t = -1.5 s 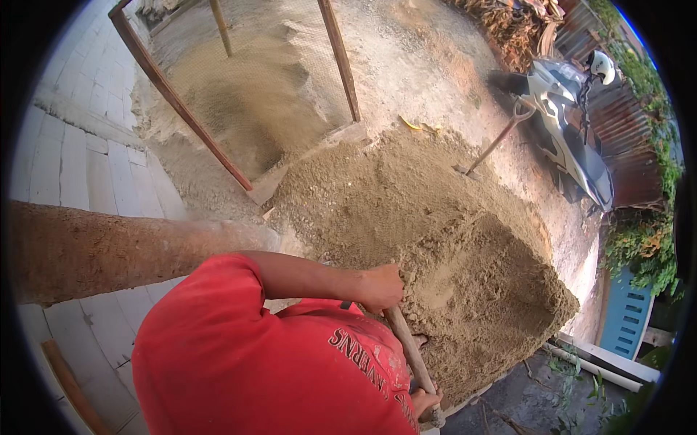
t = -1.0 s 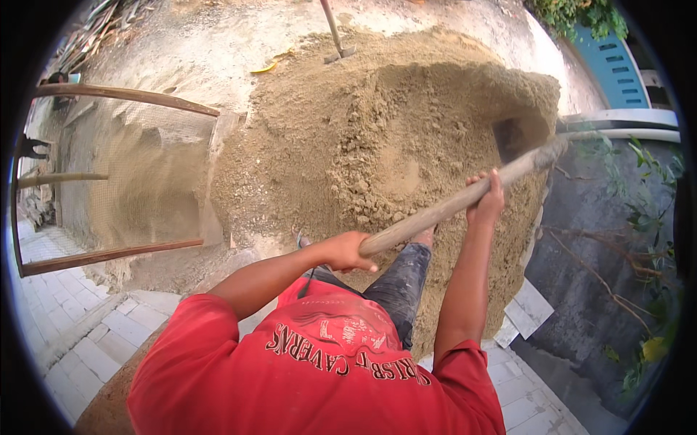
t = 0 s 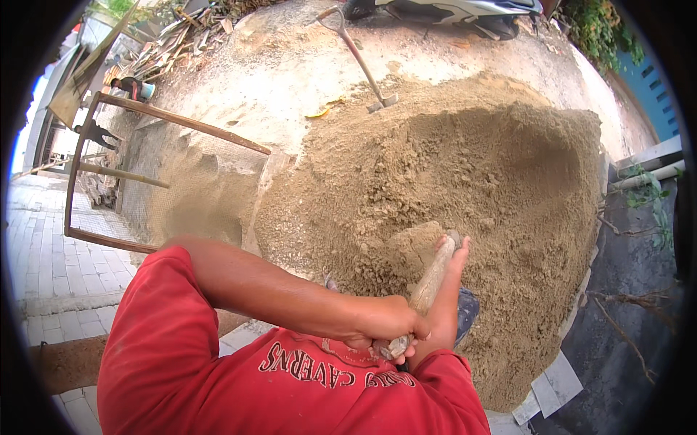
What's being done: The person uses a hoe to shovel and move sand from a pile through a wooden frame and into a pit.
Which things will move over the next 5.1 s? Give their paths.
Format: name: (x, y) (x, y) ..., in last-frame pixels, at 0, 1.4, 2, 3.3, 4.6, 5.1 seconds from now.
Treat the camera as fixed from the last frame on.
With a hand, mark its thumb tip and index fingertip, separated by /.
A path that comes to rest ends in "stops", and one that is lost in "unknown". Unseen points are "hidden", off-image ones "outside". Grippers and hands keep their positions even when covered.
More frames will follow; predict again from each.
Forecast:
hoe with wooden handle: (430, 283) (330, 278) (509, 284) (424, 266) (99, 288) (276, 265)
left hand: (430, 332)/(414, 343) (240, 307)/(244, 290) (369, 313)/(370, 300) (425, 302)/(417, 306) (102, 349)/(94, 357) (215, 304)/(208, 294)
right hand: (466, 235)/(449, 237) (414, 239)/(408, 250) (549, 272)/(562, 271) (453, 241)/(436, 240) (100, 145)/(98, 160) (376, 201)/(359, 217)

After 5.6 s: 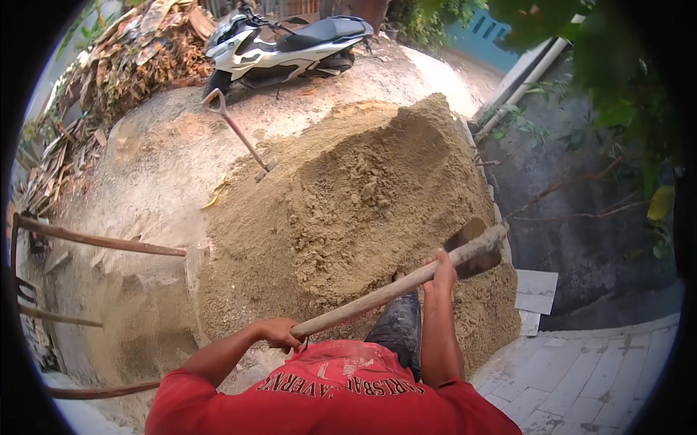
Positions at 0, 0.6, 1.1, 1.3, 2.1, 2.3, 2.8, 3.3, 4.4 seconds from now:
hoe with wooden handle: (401, 286) (454, 185) (393, 241) (379, 256) (410, 240) (403, 220) (112, 388) (229, 319) (497, 199)
left hand: (304, 347)/(302, 343) (446, 225)/(439, 223) (390, 278)/(383, 281) (384, 286)/(378, 288) (437, 224)/(435, 232) (409, 223)/(409, 236) outside (200, 400)/(181, 380) (461, 243)/(457, 237)
right hand: (441, 248)/(439, 254) (454, 171)/(451, 180) (395, 224)/(389, 233) (380, 237)/(374, 245) (400, 217)/(398, 221) (416, 177)/(411, 182) (88, 225)/(90, 240) (278, 216)/(269, 229) (499, 190)/(497, 195)

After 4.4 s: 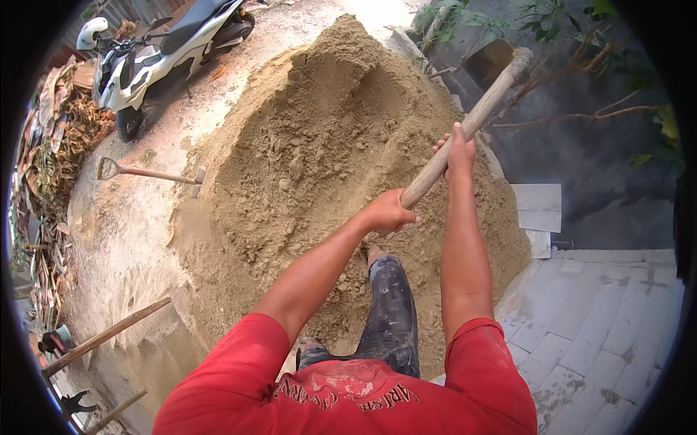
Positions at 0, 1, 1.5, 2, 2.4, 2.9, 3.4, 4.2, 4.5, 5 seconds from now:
hoe with wooden handle: (460, 137) (322, 260) (351, 242) (233, 298) outside (227, 364) (338, 359) (372, 59) (342, 138) (338, 235)
left hand: (417, 221)/(412, 209) (326, 295)/(323, 300) (366, 254)/(365, 264) (192, 407)/(213, 403) outside (229, 433)/(225, 426) (258, 401)/(257, 388) (365, 151)/(355, 147) (342, 210)/(336, 207) (335, 296)/(329, 298)
right hand: (460, 122)/(459, 129) (326, 229)/(321, 238) (344, 201)/(344, 207) (275, 158)/(270, 163) (80, 396)/(87, 403) (226, 267)/(231, 284) (407, 306)/(390, 311) (367, 51)/(372, 57) (337, 128)/(339, 140) (341, 215)/(336, 225)

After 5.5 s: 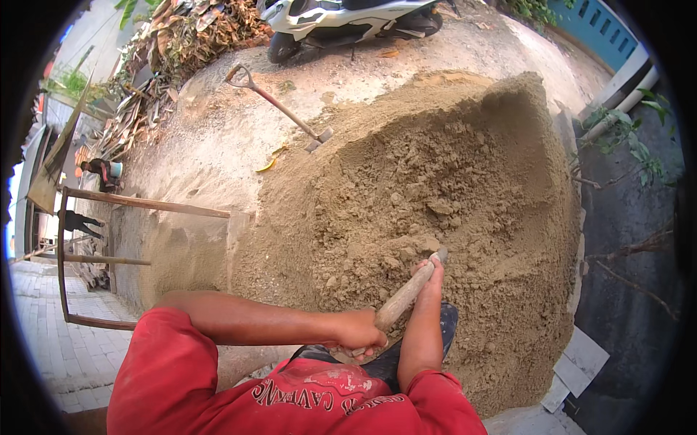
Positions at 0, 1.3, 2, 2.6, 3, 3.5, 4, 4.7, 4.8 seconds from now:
hoe with wooden handle: (405, 295) (146, 334) (322, 366) (432, 111) (391, 203) (375, 296) (446, 296) (90, 333) (91, 355)
left hand: (385, 345)/(377, 350) (141, 390)/(129, 371) (232, 369)/(235, 353) (423, 216)/(416, 209) (388, 269)/(384, 270) (356, 347)/(350, 348) (448, 332)/(441, 341) (110, 397)/(103, 391) (105, 410)/(97, 408)
right hand: (434, 255)/(429, 259) (153, 253)/(160, 259) (390, 342)/(386, 349) (426, 107)/(428, 118) (390, 186)/(393, 198) (396, 253)/(389, 261) (455, 242)/(450, 244) (87, 258)/(95, 259) (83, 277)/(87, 283)

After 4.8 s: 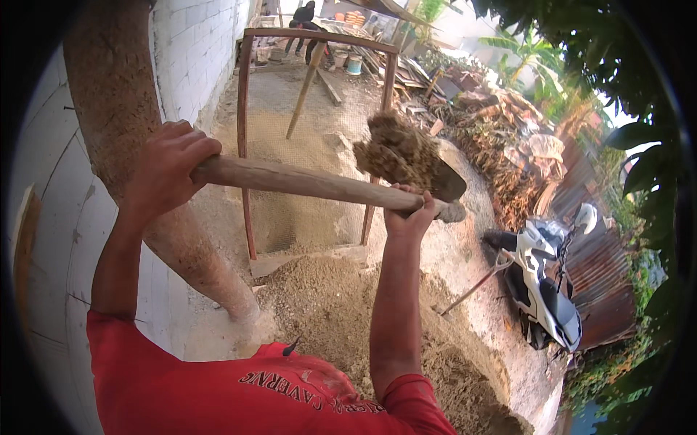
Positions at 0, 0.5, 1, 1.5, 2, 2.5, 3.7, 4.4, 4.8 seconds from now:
hoe with wooden handle: (332, 188) (388, 363) (351, 420) (342, 396) (365, 400) (331, 360) (345, 369) (361, 395) (354, 392)
left hand: (212, 180)/(213, 158) (342, 324)/(344, 313) (346, 392)/(359, 393) (325, 382)/(339, 378) (304, 360)/(306, 347) (303, 354)/(306, 344) (324, 347)/(351, 339) (298, 359)/(303, 358) (304, 356)/(309, 354)
right hand: (428, 193)/(418, 195) (430, 385)/(424, 386) outside outside (387, 414)/(390, 423) (393, 369)/(394, 379) (383, 360)/(381, 371) (387, 398)/(384, 408) (387, 407)/(384, 417)

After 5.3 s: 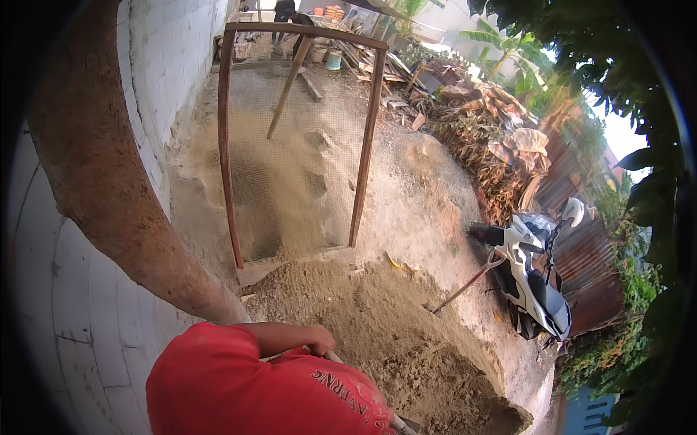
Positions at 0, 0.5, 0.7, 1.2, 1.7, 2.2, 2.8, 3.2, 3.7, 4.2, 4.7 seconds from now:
hoe with wooden handle: (376, 397) (360, 393) (363, 390) (375, 408) outside outside (406, 428) outside (430, 368) (336, 262) (382, 414)
left hand: (317, 354)/(317, 352) (312, 353)/(314, 351) (309, 353)/(312, 345) (321, 369)/(326, 361) outside outside outside outside (346, 345)/(354, 337) (232, 240)/(232, 239) (332, 365)/(341, 361)
right hand: (391, 409)/(390, 419) (387, 406)/(379, 412) (389, 399)/(383, 408) (392, 410)/(385, 415) outside outside (419, 417)/(412, 417) outside (482, 373)/(470, 379) (440, 259)/(420, 257) outside

